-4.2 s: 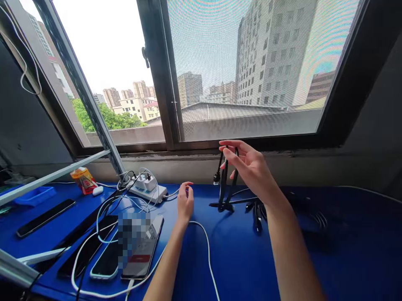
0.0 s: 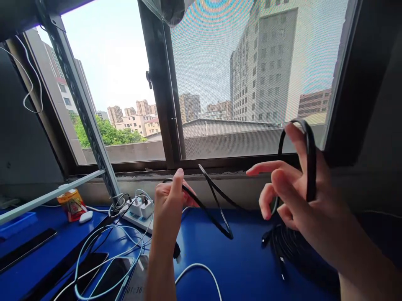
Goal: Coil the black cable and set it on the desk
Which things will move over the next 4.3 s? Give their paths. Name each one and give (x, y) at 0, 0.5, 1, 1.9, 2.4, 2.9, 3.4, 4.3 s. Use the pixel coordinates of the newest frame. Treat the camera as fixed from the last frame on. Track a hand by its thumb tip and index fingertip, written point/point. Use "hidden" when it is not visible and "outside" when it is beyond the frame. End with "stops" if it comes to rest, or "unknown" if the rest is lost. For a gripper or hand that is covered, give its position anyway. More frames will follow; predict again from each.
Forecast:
black HDMI cable: (229, 201) (231, 204) (226, 200) (212, 211) (217, 213) (230, 187) (242, 206) (240, 203)
left hand: (190, 163)/(197, 205) (211, 171)/(212, 213) (191, 168)/(211, 199) (174, 163)/(181, 191) (196, 162)/(205, 196) (220, 178)/(206, 158) (232, 188)/(226, 164) (210, 178)/(211, 171)
right hand: (270, 166)/(278, 126) (247, 190)/(247, 151) (229, 189)/(236, 149) (207, 190)/(203, 172) (214, 192)/(212, 170) (235, 176)/(240, 154) (233, 199)/(226, 177) (239, 179)/(243, 186)

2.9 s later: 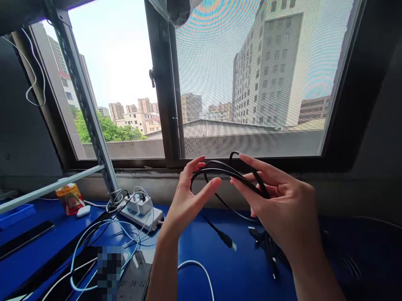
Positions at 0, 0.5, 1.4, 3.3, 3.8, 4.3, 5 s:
black HDMI cable: (226, 186) (236, 204) (235, 201) (249, 206) (247, 192) (245, 177) (215, 176)
left hand: (217, 177)/(204, 157) (228, 187)/(223, 164) (207, 177)/(209, 170) (220, 182)/(216, 196) (260, 203)/(264, 236) (244, 186)/(257, 189) (186, 164)/(199, 164)
right hand: (232, 176)/(238, 155) (228, 196)/(222, 176) (234, 179)/(239, 186) (241, 177)/(235, 170) unknown

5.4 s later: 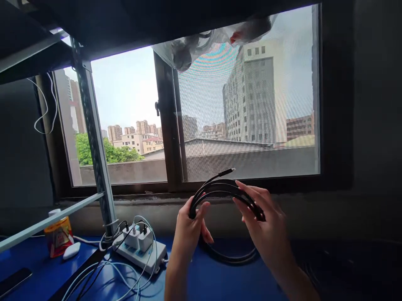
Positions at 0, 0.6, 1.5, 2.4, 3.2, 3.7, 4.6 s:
black HDMI cable: (227, 219) (252, 224) (252, 222) (244, 219) (241, 230) (236, 255) (238, 280)
left hand: (212, 199)/(209, 201) (215, 198)/(216, 221) (218, 195)/(203, 231) (201, 195)/(189, 230) (211, 190)/(199, 223) (217, 250)/(214, 258) (220, 258)/(212, 253)
right hand: (236, 198)/(234, 184) (247, 201)/(233, 198) (240, 199)/(246, 183) (240, 203)/(244, 215) (237, 199)/(235, 186) (234, 223)/(233, 219) (237, 240)/(240, 238)

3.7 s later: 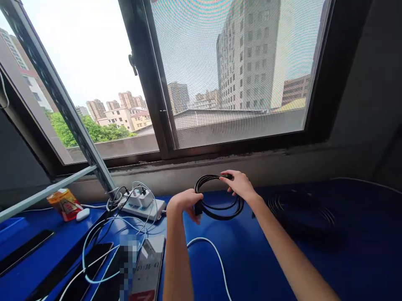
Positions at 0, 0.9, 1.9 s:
black HDMI cable: (219, 197) (221, 215) (221, 214)
left hand: (205, 198)/(202, 203) (208, 204)/(202, 201) (200, 170)/(199, 179)
right hand: (220, 177)/(220, 175) (223, 190)/(225, 189) (249, 139)/(240, 146)

